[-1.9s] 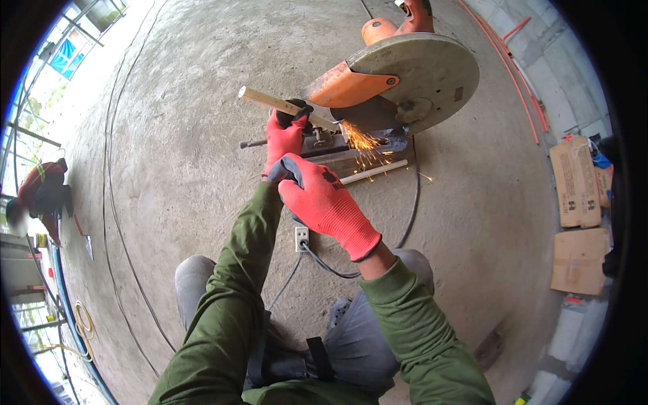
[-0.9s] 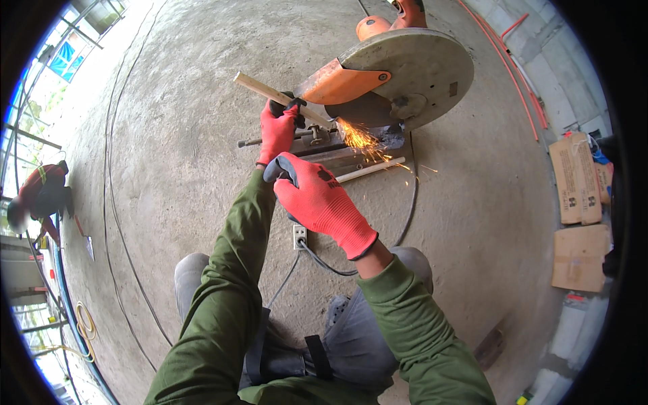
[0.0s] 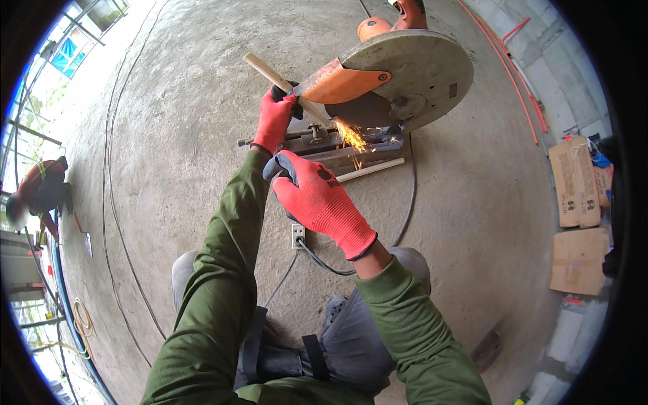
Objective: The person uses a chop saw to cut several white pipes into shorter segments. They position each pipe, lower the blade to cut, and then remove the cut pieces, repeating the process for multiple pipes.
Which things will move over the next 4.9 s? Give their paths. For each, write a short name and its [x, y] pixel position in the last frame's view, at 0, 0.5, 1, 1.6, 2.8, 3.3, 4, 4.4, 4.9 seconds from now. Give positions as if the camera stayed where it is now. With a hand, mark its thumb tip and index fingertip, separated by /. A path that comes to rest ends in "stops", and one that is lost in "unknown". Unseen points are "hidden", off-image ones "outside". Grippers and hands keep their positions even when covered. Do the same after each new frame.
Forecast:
white pipe with a metal spike at one end: [291, 91] [292, 86] [290, 84] [295, 83] [281, 101] [266, 123] [278, 128] [297, 137] [312, 145]
left hand: [293, 96]/[296, 87] [295, 87]/[299, 83] [295, 84]/[297, 84] [299, 78]/[298, 84] [279, 92]/[286, 93] [274, 131]/[275, 114] [292, 131]/[290, 114] [309, 140]/[306, 124] [319, 147]/[320, 130]
right hand: [281, 180]/[279, 174] [282, 180]/[278, 177] [282, 181]/[278, 178] [282, 180]/[275, 176] [278, 186]/[274, 185] [275, 196]/[270, 192] [291, 227]/[283, 220] [291, 232]/[284, 224] [289, 227]/[286, 221]

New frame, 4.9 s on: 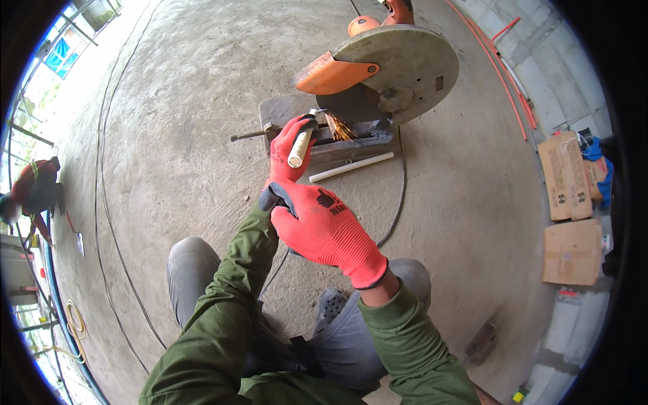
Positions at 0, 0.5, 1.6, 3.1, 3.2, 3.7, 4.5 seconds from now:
white pipe with a metal spike at one end: [305, 137] [315, 147] [305, 134] [281, 133] [282, 142] [299, 146] [315, 146]
left hand: [312, 139]/[313, 121] [320, 146]/[316, 125] [314, 139]/[311, 121] [291, 136]/[289, 123] [296, 142]/[294, 128] [309, 152]/[305, 132] [321, 162]/[321, 143]
right hand: [284, 209]/[281, 204] [290, 202]/[285, 177] [282, 191]/[280, 182] [280, 194]/[280, 191] [279, 193]/[280, 191] [279, 183]/[286, 174] [316, 181]/[322, 172]

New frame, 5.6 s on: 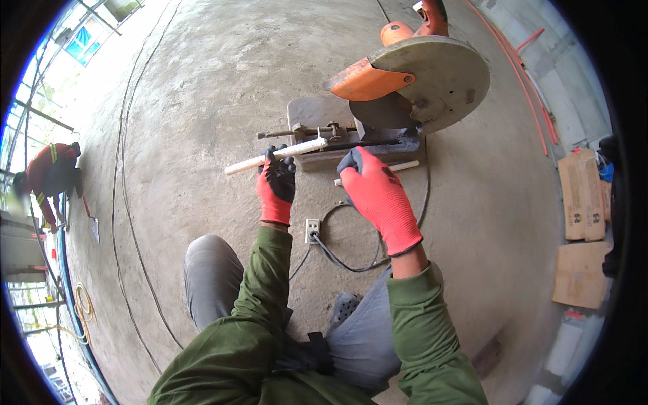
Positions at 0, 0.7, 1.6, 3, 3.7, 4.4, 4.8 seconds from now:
white pipe with a metal spike at one end: [277, 155] [294, 145] [302, 123] [320, 128] [320, 129] [306, 121] [313, 106]
left hand: [265, 153]/[272, 146] [281, 141]/[291, 130] [302, 119]/[301, 115] [332, 131]/[327, 120] [333, 132]/[328, 120] [302, 113]/[304, 114] [307, 95]/[313, 101]
right hand: [349, 169]/[352, 170] [323, 192]/[329, 190] [322, 194]/[323, 192] [316, 193]/[320, 194] stops

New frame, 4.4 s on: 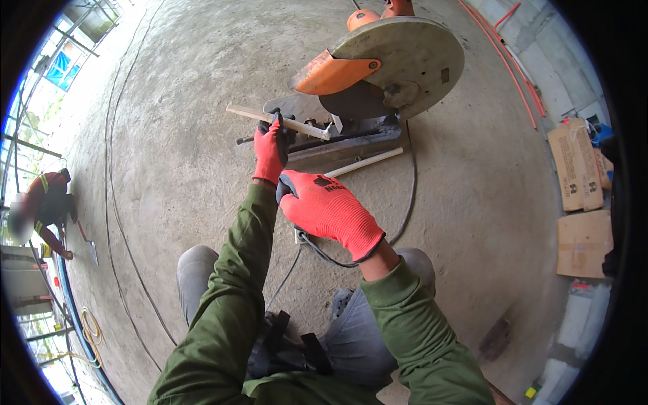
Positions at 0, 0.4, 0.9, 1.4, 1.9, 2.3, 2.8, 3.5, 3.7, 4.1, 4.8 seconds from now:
white pipe with a metal spike at one end: [280, 122] [287, 105] [289, 93] [291, 91] [304, 94] [307, 99] [305, 115] [285, 132] [295, 142] [304, 150] [325, 161]
left hand: [275, 114]/[278, 114] [279, 95]/[287, 101] [286, 84]/[292, 93] [292, 88]/[291, 97] [300, 93]/[302, 98] [303, 90]/[308, 97] [298, 102]/[302, 111] [294, 132]/[290, 122] [309, 142]/[306, 127] [313, 151]/[312, 134] [311, 158]/[318, 155]
right hand: [292, 194]/[294, 193] [290, 193]/[294, 193] [293, 194]/[295, 193] [293, 195]/[297, 194] [301, 197]/[302, 194] [304, 197]/[305, 194] [297, 197]/[297, 193] [292, 196]/[296, 195] [292, 196]/[296, 196] [314, 183]/[319, 177] [328, 198]/[332, 184]

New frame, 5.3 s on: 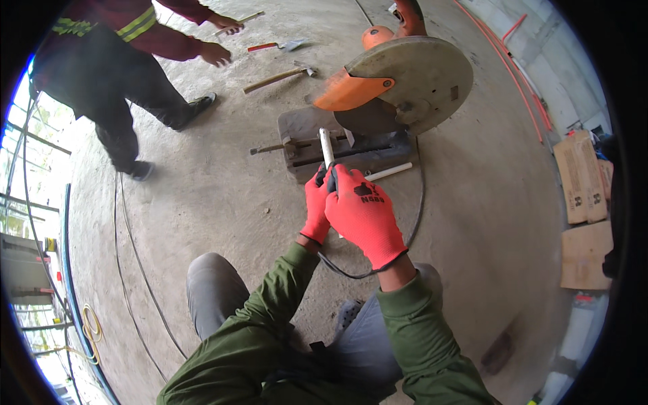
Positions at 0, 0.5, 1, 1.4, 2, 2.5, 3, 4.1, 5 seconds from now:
white pipe with a metal spike at one end: [331, 169] [332, 154] [337, 154] [335, 156] [338, 157] [336, 166] [334, 152] stops
left hand: [334, 169]/[339, 172] [334, 170]/[339, 161] [336, 160]/[341, 156] [334, 163]/[340, 159] [335, 169]/[337, 155] [339, 177]/[338, 165] [340, 160]/[332, 147] [339, 157]/[332, 147] [341, 154]/[333, 145]
right hand: [336, 193]/[339, 180] [318, 198]/[321, 187] [317, 202]/[321, 194] [317, 204]/[320, 195] [315, 200]/[314, 178] [312, 204]/[312, 179] [312, 201]/[310, 184] [314, 201]/[321, 160] [313, 202]/[313, 173]

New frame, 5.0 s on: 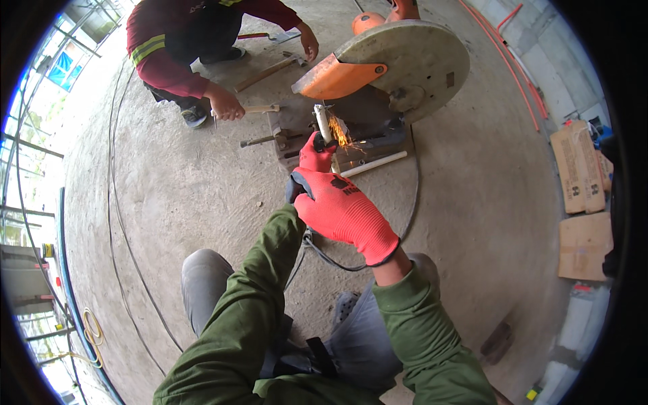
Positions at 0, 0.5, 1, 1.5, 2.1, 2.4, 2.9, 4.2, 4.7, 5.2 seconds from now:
white pipe with a metal spike at one end: [327, 139] [329, 142] [328, 141] [328, 143] [328, 143] [329, 143] [329, 145] [327, 152] [327, 158] [319, 152]
left hand: [333, 144]/[324, 134] [336, 148]/[328, 138] [337, 148]/[331, 141] [337, 149]/[330, 144] [336, 150]/[331, 145] [335, 150]/[333, 146] [336, 152]/[332, 151] [319, 153]/[325, 154] [326, 134]/[333, 140] [322, 129]/[330, 138]
right hand: [304, 195]/[303, 164] [301, 192]/[301, 176] [301, 193]/[299, 175] [305, 199]/[311, 157] [303, 197]/[310, 155] [303, 198]/[310, 158] [307, 191]/[307, 156] [311, 176]/[308, 162] [385, 122]/[384, 115] [392, 120]/[392, 113]

